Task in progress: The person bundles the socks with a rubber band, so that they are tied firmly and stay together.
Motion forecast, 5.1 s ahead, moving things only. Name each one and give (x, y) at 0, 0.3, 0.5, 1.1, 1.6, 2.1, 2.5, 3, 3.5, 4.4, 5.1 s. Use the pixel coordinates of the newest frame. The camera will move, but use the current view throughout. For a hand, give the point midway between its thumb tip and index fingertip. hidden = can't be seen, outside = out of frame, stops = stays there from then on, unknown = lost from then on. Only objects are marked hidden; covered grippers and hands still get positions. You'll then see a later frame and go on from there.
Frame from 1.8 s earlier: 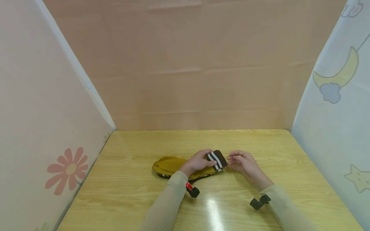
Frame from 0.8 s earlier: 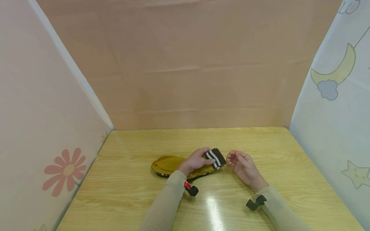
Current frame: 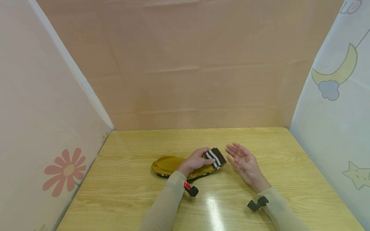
stack of yellow and dark socks with striped cuffs: (188, 165) (188, 165) (189, 165) (188, 165) (190, 166) (191, 169) (193, 170) (194, 170) (194, 170) (190, 166) (192, 165)
thin rubber band: (236, 158) (237, 156) (236, 158) (222, 155) (218, 152) (213, 155) (211, 159) (211, 159) (212, 159) (217, 161) (219, 161)
right hand: (237, 151) (237, 153) (233, 156) (221, 156) (217, 154) (214, 158) (213, 163) (213, 164) (215, 164) (223, 159) (222, 157)

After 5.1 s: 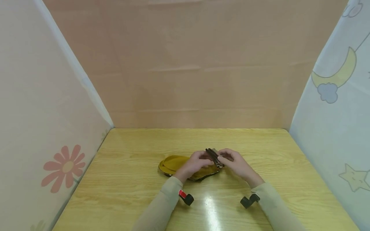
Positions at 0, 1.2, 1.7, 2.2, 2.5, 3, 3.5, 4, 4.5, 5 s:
thin rubber band: (217, 161) (210, 162) (208, 162) (208, 161) (211, 163) (213, 161) (211, 158) (210, 152) (213, 153) (211, 159)
left hand: (218, 159) (212, 162) (207, 159) (207, 160) (207, 160) (207, 160) (207, 159) (207, 160) (208, 160) (212, 160)
right hand: (221, 157) (212, 160) (209, 162) (213, 166) (221, 173) (222, 166) (213, 155) (212, 150) (212, 152) (207, 159)

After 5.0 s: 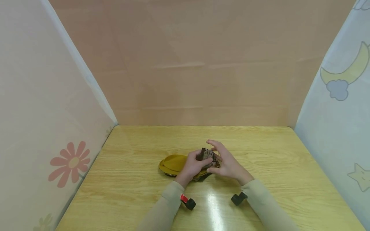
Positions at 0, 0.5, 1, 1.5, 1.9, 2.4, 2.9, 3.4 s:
stack of yellow and dark socks with striped cuffs: (190, 165) (191, 165) (192, 164) (194, 164) (196, 165) (199, 165) (198, 162) (196, 154)
thin rubber band: (214, 157) (214, 156) (217, 159) (218, 160) (219, 160) (220, 159) (219, 157) (216, 150)
left hand: (215, 158) (213, 156) (218, 160) (217, 162) (215, 163) (199, 172) (184, 169) (181, 160)
right hand: (210, 158) (214, 156) (217, 160) (221, 163) (223, 162) (228, 163) (227, 160) (223, 152)

